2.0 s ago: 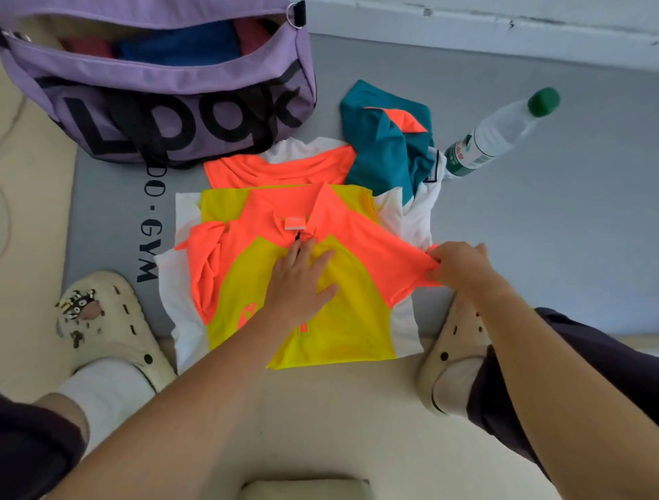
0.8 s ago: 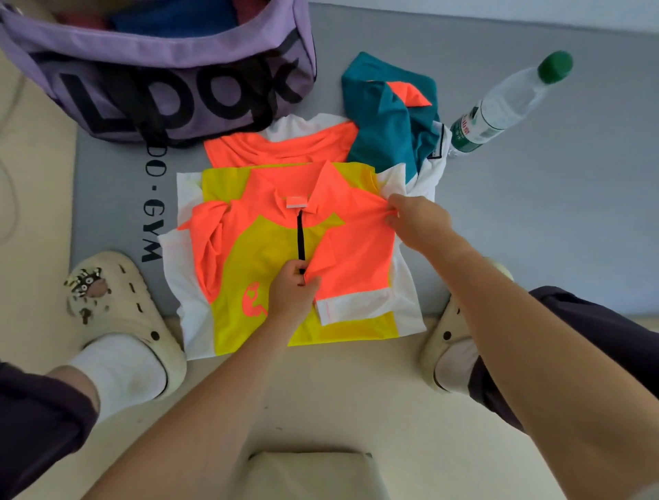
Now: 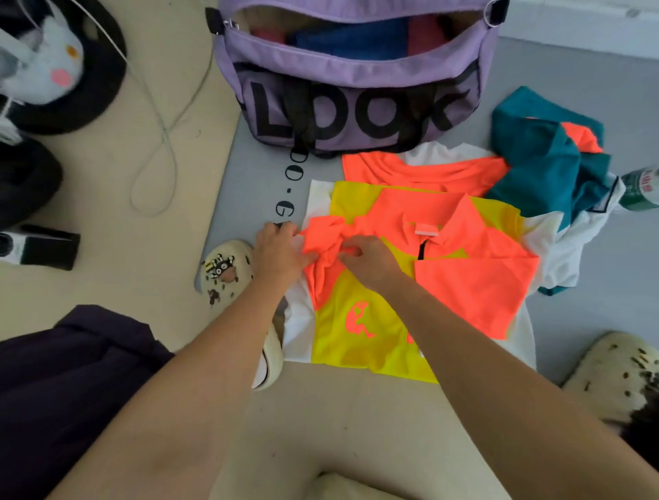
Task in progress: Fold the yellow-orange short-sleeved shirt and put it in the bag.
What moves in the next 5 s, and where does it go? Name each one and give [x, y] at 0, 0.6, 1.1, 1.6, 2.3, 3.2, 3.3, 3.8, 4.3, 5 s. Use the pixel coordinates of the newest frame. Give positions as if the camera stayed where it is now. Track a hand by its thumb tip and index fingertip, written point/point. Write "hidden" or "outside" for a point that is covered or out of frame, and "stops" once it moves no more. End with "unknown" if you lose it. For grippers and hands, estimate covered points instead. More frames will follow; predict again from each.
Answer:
yellow-orange short-sleeved shirt: [412, 273] [406, 274] [412, 277] [408, 276] [402, 280] [415, 287] [417, 285] [379, 272] [348, 276] [356, 277]
left hand: [318, 256]/[296, 238] [350, 259]/[349, 260] [326, 262]/[331, 253] [330, 270]/[337, 250] [433, 329]/[427, 296] [495, 331]/[494, 336] [493, 333]/[492, 335] [377, 274]/[363, 260] [303, 282]/[298, 277] [313, 241]/[303, 251]
right hand: [343, 256]/[342, 254] [386, 247]/[376, 273] [360, 341]/[371, 308] [396, 278]/[411, 292] [493, 322]/[539, 330] [532, 277]/[528, 291] [522, 261]/[525, 277] [356, 214]/[364, 218] [388, 272]/[402, 282] [403, 231]/[418, 247]

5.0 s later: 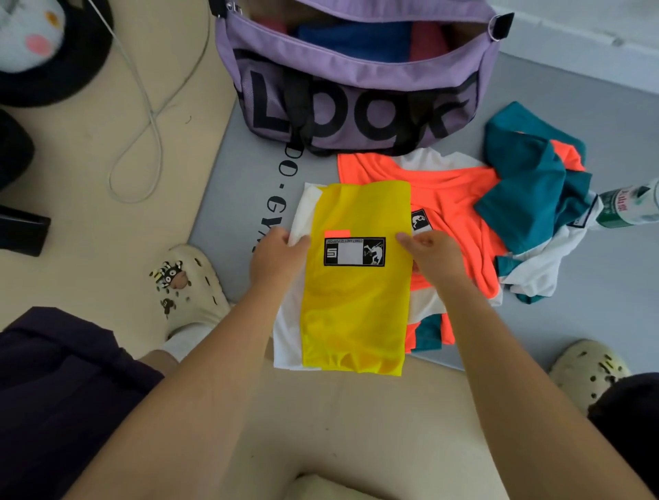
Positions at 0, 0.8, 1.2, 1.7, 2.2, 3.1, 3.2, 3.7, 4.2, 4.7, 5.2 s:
yellow-orange short-sleeved shirt: [348, 276] [344, 268] [344, 274] [344, 276] [355, 278] [360, 260] [361, 262] [395, 275] [386, 264] [387, 114] [357, 9]
left hand: [307, 237]/[295, 247] [314, 322]/[288, 332] [279, 367]/[272, 347] [312, 277]/[289, 277] [329, 272]/[318, 272] [319, 254]/[320, 234] [319, 247]/[314, 243] [342, 233]/[340, 227] [351, 251]/[336, 253] [326, 111]/[320, 96] [311, 5]/outside
right hand: [398, 233]/[410, 250] [377, 325]/[397, 336] [394, 359]/[408, 358] [388, 309]/[407, 316] [398, 273]/[406, 283] [415, 264]/[414, 233] [417, 260]/[415, 239] [467, 231]/[449, 233] [428, 251]/[446, 258] [457, 109]/[451, 109] [408, 19]/[409, 25]

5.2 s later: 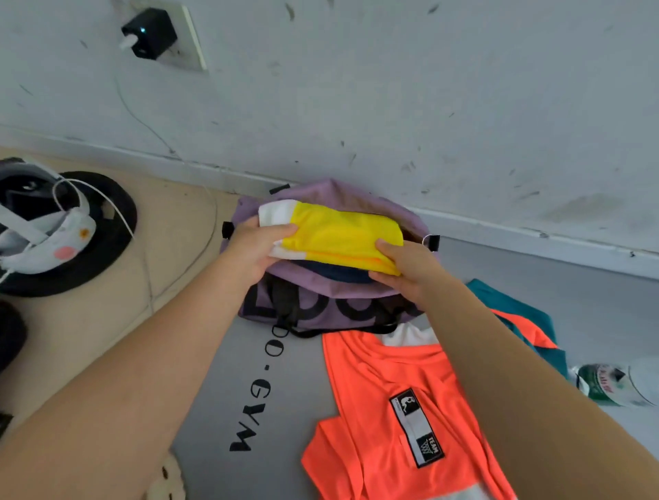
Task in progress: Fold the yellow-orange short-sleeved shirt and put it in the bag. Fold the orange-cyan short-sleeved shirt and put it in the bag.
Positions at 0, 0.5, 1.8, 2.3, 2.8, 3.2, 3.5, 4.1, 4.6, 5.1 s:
yellow-orange short-sleeved shirt: [332, 235] [338, 248] [323, 238] stops
orange-cyan short-sleeved shirt: [432, 397] [432, 397] outside hidden hidden hidden hidden hidden hidden hidden
left hand: [296, 235]/[292, 224] [307, 260]/[283, 251] [517, 416]/[518, 403] unknown
right hand: [372, 243]/[374, 244] [364, 269]/[397, 281] [509, 487]/outside unknown

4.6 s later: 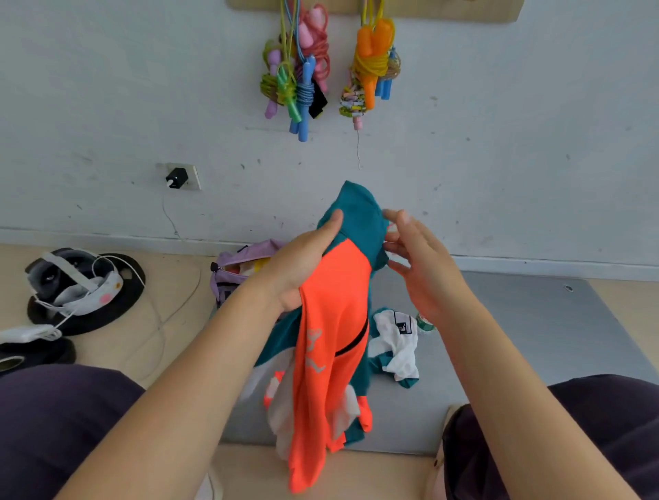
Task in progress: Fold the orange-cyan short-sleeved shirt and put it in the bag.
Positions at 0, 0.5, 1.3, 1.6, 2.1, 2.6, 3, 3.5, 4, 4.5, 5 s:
orange-cyan short-sleeved shirt: [329, 325] [317, 301] [321, 307] [346, 294] [346, 281] [359, 290] [341, 337] [348, 402] [345, 399] [344, 411] [331, 416]
left hand: [347, 211]/[367, 240] [310, 186]/[341, 197] [278, 192]/[257, 224] [296, 222]/[261, 239] [262, 170]/[236, 194] outside/[135, 8] [280, 223]/[267, 236] [300, 342]/[292, 350] [311, 351]/[305, 331] [287, 428]/[279, 443] [244, 434]/[242, 445]
right hand: [398, 213]/[379, 218] [373, 242]/[345, 259] [383, 246]/[385, 259] [402, 205]/[434, 221] [447, 167]/[491, 187] outside/[502, 47] [399, 213]/[413, 226] [363, 339]/[377, 345] [397, 321]/[399, 320] [392, 415]/[411, 422] [393, 448]/[397, 449]

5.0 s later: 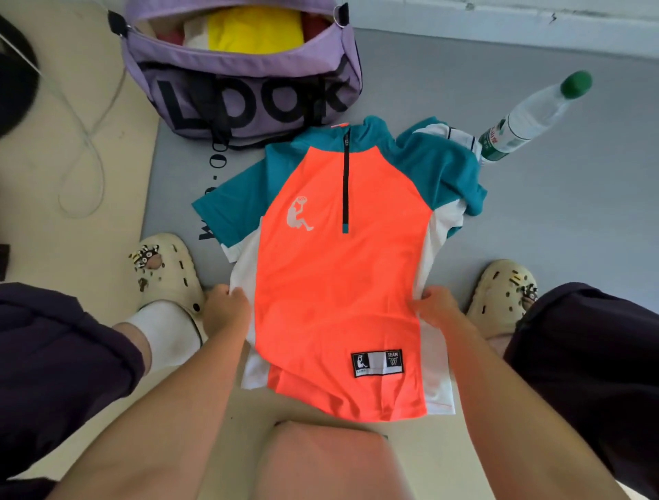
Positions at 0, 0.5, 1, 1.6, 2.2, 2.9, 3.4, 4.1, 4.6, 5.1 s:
orange-cyan short-sleeved shirt: [342, 273] [344, 267] [340, 267] [345, 277] [340, 245] [336, 248] [332, 248] [334, 233] [339, 78] [341, 243]
left hand: [234, 289]/[235, 297] [249, 239]/[255, 268] [240, 239]/[239, 249] [241, 248]/[231, 248] [221, 192]/[220, 199] [239, 193]/[234, 197] [285, 208]/[269, 202] [281, 165]/[221, 161] [226, 86]/[193, 101] [278, 238]/[266, 243]
right hand: [414, 308]/[421, 313] [411, 252]/[434, 261] [417, 255]/[416, 261] [450, 251]/[454, 251] [463, 184]/[463, 187] [452, 187]/[455, 190] [395, 199]/[406, 193] [400, 182]/[438, 167] [454, 104]/[483, 108] [407, 236]/[412, 227]

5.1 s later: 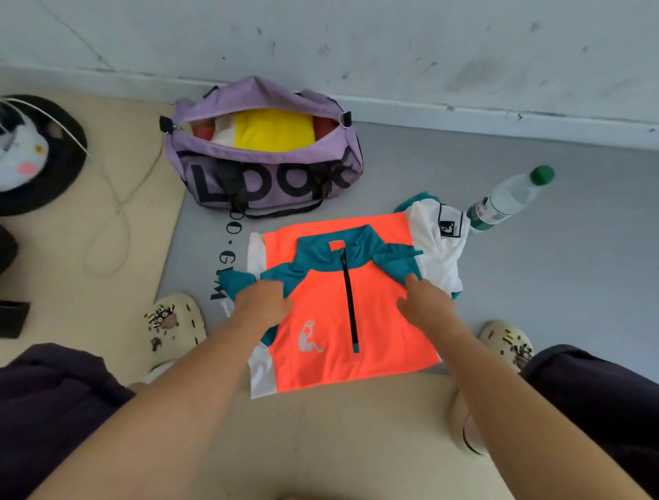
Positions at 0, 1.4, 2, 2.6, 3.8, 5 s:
orange-cyan short-sleeved shirt: [345, 304] [345, 301] [340, 295] [348, 289] [338, 291] [341, 293]
left hand: [286, 299]/[275, 304] [302, 251]/[295, 254] [369, 284]/[370, 261] [393, 286]/[385, 269] [362, 315]/[360, 295] [232, 305]/[221, 294]
right hand: [405, 298]/[410, 290] [377, 247]/[383, 245] [382, 247]/[396, 239] [474, 269]/[481, 273] [409, 305]/[425, 311] [298, 314]/[309, 275]

